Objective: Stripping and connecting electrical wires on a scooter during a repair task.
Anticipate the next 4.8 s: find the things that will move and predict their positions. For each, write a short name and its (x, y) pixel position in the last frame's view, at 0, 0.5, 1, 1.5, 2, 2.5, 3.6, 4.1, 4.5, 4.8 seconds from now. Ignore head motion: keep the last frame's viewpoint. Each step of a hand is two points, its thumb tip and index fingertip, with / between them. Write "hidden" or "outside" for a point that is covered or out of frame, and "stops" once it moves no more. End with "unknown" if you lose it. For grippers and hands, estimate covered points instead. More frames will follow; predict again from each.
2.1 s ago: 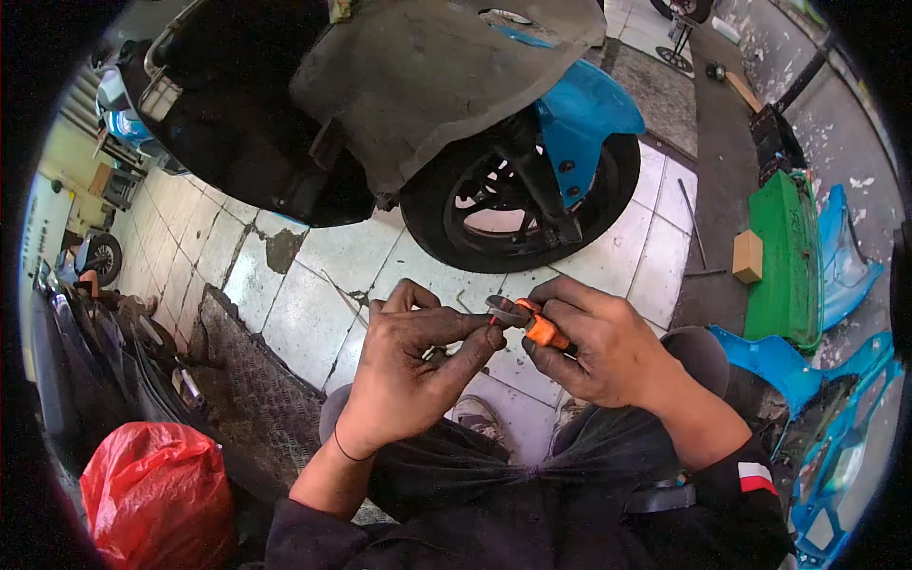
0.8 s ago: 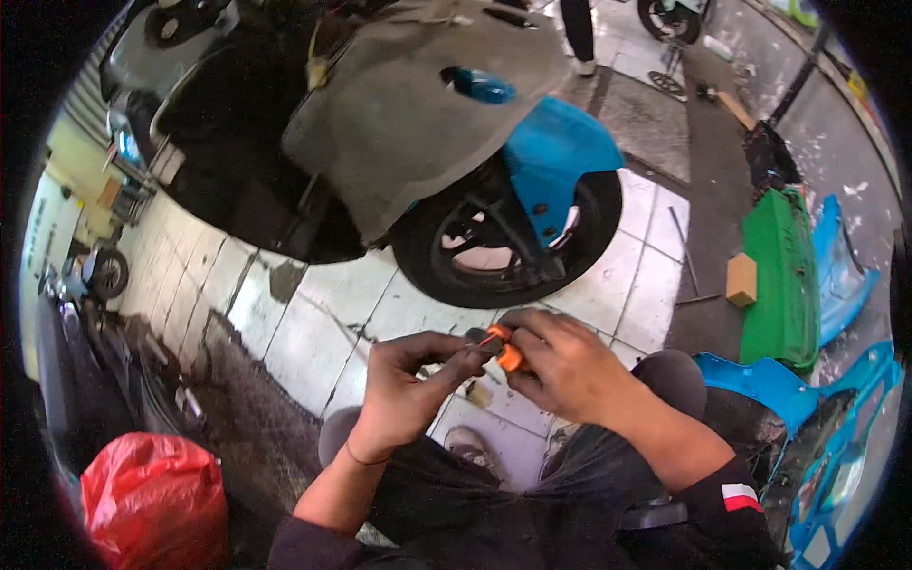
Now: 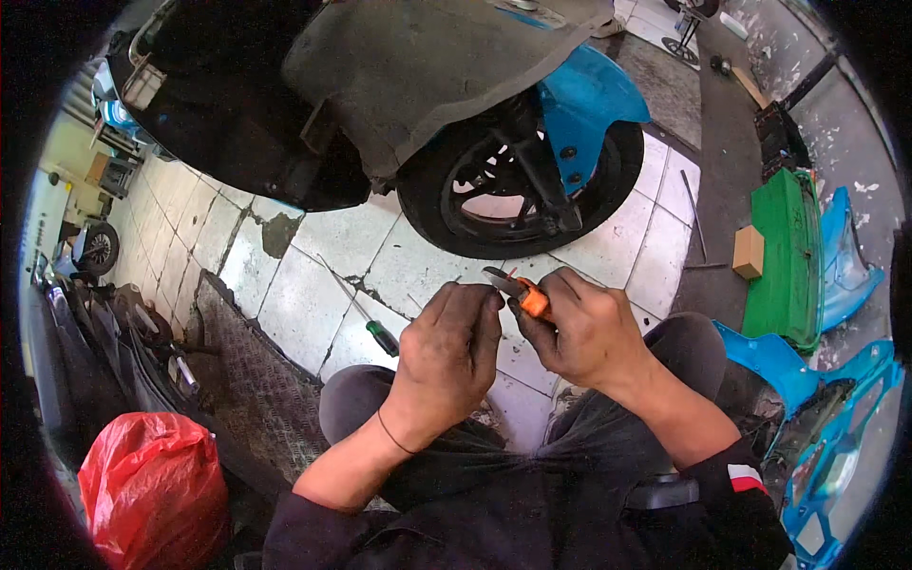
orange-handled cutting pliers: (529, 296) (546, 338) (566, 290) (531, 317) (534, 305) (525, 337) (599, 228) (553, 289) (545, 325) (535, 322)
loose connector with short red and yellow wires: (503, 285) (506, 341) (456, 298) (481, 307) (494, 299) (485, 335) (513, 264) (458, 334) (443, 337) (439, 334)
left hand: (488, 300)/(495, 296) (490, 364)/(494, 363) (436, 312)/(450, 313) (476, 316)/(478, 296) (482, 313)/(484, 293) (481, 355)/(464, 362) (498, 276)/(506, 290) (434, 240)/(451, 263) (349, 226)/(358, 270) (355, 228)/(367, 268)
right hand: (522, 317)/(545, 292) (538, 345)/(553, 314) (543, 313)/(549, 279) (518, 344)/(525, 308) (522, 331)/(533, 305) (523, 353)/(549, 341) (570, 271)/(565, 241) (547, 310)/(548, 285) (554, 338)/(559, 326) (537, 336)/(548, 325)

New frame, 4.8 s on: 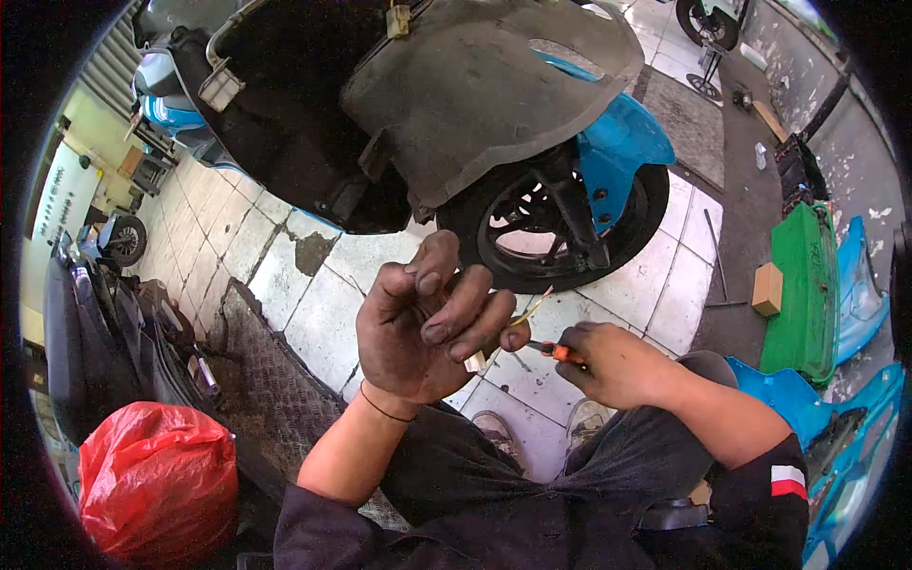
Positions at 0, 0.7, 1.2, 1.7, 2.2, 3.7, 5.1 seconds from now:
orange-handled cutting pliers: (561, 352) (564, 341) (569, 349) (571, 349) (557, 343) (570, 315) (758, 280)
loose connector with short red and yellow wires: (484, 351) (498, 329) (505, 337) (508, 341) (508, 331) (476, 324) (462, 342)
left hand: (415, 250)/(424, 286) (432, 247)/(453, 283) (452, 255)/(467, 291) (456, 259)/(470, 299) (455, 256)/(467, 298) (527, 303)/(482, 249) (456, 351)/(464, 359)
right hand: (563, 365)/(574, 355) (580, 376)/(557, 331) (565, 379)/(581, 357) (565, 375)/(589, 361) (563, 397)/(572, 351) (605, 345)/(587, 309) (763, 261)/(750, 282)

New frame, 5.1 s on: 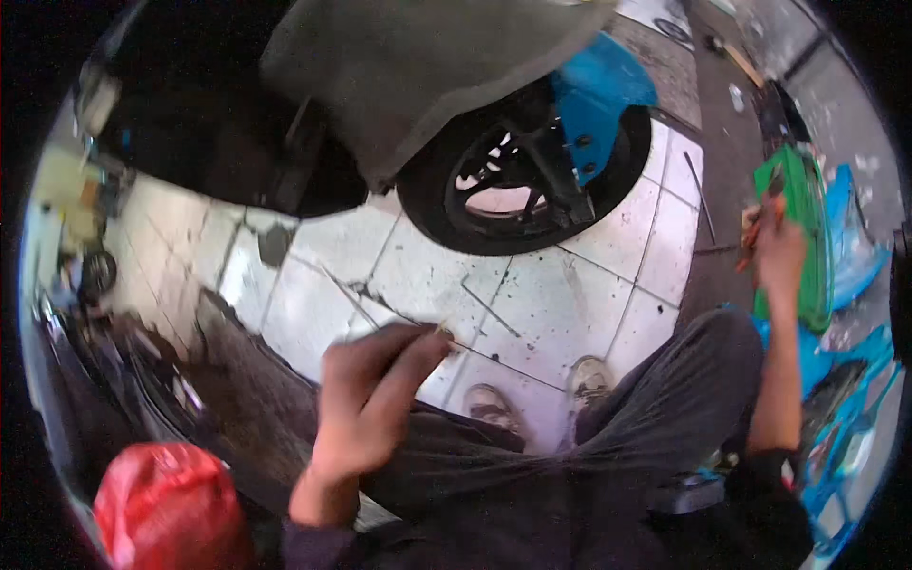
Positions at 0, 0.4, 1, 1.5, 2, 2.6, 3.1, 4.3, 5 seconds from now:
orange-handled cutting pliers: (755, 225) (617, 296) (571, 306) (741, 183) (592, 328) (542, 348) (530, 325) (550, 327) (550, 327)
loose connector with short red and yellow wires: (440, 331) (514, 305) (500, 365) (516, 463) (471, 358) (453, 336) (458, 338) (475, 335) (520, 292)
left hand: (435, 343)/(446, 349) (510, 316)/(518, 318) (522, 321)/(522, 297) (512, 415)/(505, 408) (498, 353)/(505, 354) (460, 332)/(499, 355) (469, 345)/(487, 380) (454, 323)/(500, 371) (525, 297)/(530, 280)
right hand: (759, 205)/(746, 227) (602, 319)/(598, 285) (573, 335)/(579, 297) (738, 157)/(716, 189) (584, 348)/(572, 317) (533, 369)/(524, 341) (518, 348)/(539, 332) (548, 282)/(536, 267) (567, 288)/(579, 202)

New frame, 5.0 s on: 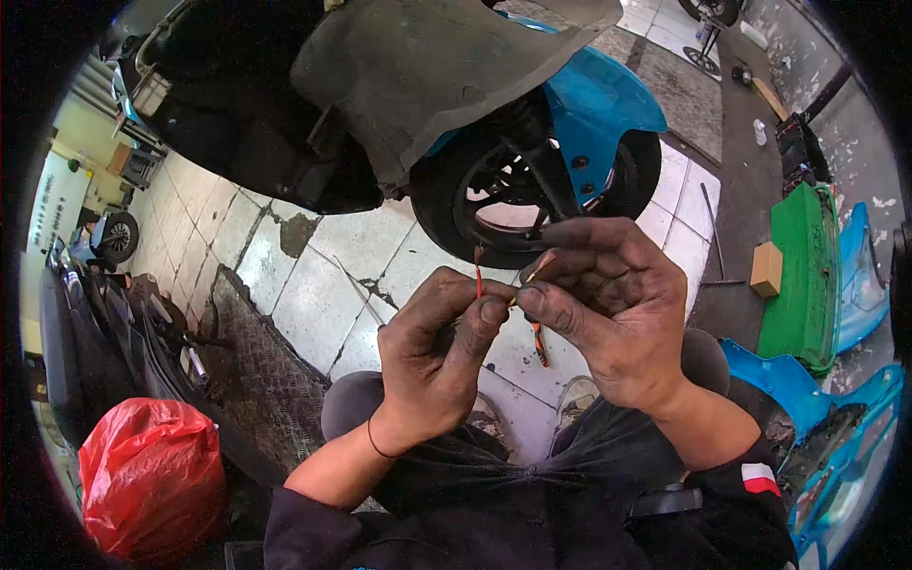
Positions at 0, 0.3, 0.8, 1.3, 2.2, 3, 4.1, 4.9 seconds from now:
loose connector with short red and yellow wires: (493, 298) (494, 297) (486, 294) (484, 293) (482, 302) (469, 300) (470, 298) (483, 308)
left hand: (498, 303)/(508, 289) (497, 311)/(503, 288) (494, 311)/(495, 288) (488, 310)/(493, 286) (485, 309)/(488, 288) (470, 302)/(472, 283) (478, 300)/(479, 286) (492, 316)/(498, 314)
right hand: (533, 297)/(555, 220) (530, 299)/(546, 233) (516, 295)/(542, 226) (514, 298)/(542, 245) (520, 289)/(550, 259) (528, 281)/(551, 253) (533, 280)/(550, 263) (537, 273)/(525, 256)

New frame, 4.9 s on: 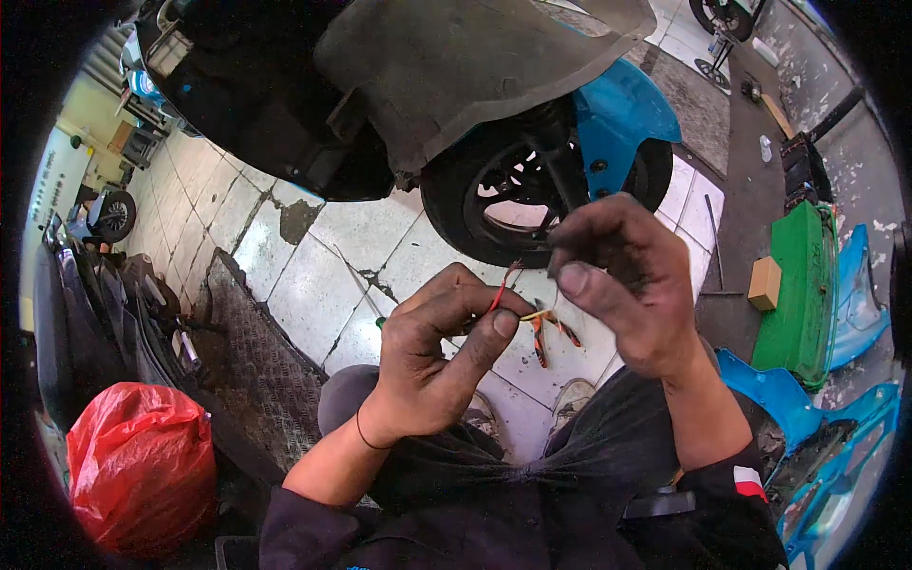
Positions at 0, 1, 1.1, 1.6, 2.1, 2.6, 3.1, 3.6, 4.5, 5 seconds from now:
loose connector with short red and yellow wires: (502, 305) (512, 305) (511, 306) (511, 305) (506, 297) (505, 297) (500, 293) (506, 291) (510, 290) (502, 283)
left hand: (512, 314)/(515, 312) (517, 326)/(529, 313) (521, 327)/(531, 313) (519, 326)/(530, 313) (507, 313)/(520, 299) (507, 315)/(522, 298) (506, 312)/(519, 293) (510, 310)/(523, 291) (503, 299)/(502, 284) (490, 288)/(490, 283)
right hand: (562, 272)/(548, 255) (540, 288)/(551, 253) (537, 291)/(551, 254) (541, 289)/(557, 269) (547, 290)/(555, 268) (547, 290)/(556, 273) (539, 297)/(553, 274) (537, 283)/(548, 256) (537, 281)/(548, 264) (535, 279)/(529, 265)

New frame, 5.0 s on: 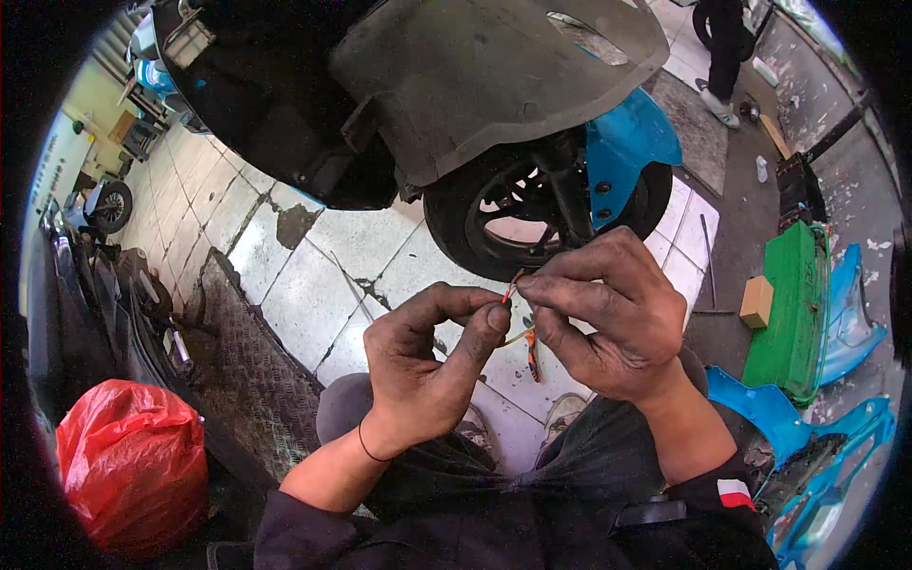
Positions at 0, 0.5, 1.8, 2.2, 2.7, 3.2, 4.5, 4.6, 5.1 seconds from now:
orange-handled cutting pliers: (532, 346) (532, 346) (532, 346) (532, 346) (532, 346) (587, 279) hidden hidden hidden
loose connector with short red and yellow wires: (507, 302) (510, 328) (576, 276) hidden hidden hidden hidden hidden hidden
scooter harness wires with white plug: hidden hidden (396, 13) outside (447, 10) (431, 11) (395, 7) (395, 16) (388, 20)
left hand: (496, 306)/(495, 301) (504, 327)/(517, 273) (403, 7)/(365, 0) outside outside outside (392, 7)/(413, 5) (396, 14)/(409, 19) (393, 20)/(381, 15)
right hand: (540, 299)/(537, 286) (534, 312)/(536, 296) (584, 307)/(575, 296) (605, 320)/(613, 316) (533, 336)/(545, 335) (573, 319)/(582, 304) (641, 68)/(551, 9) (637, 29)/outside outside

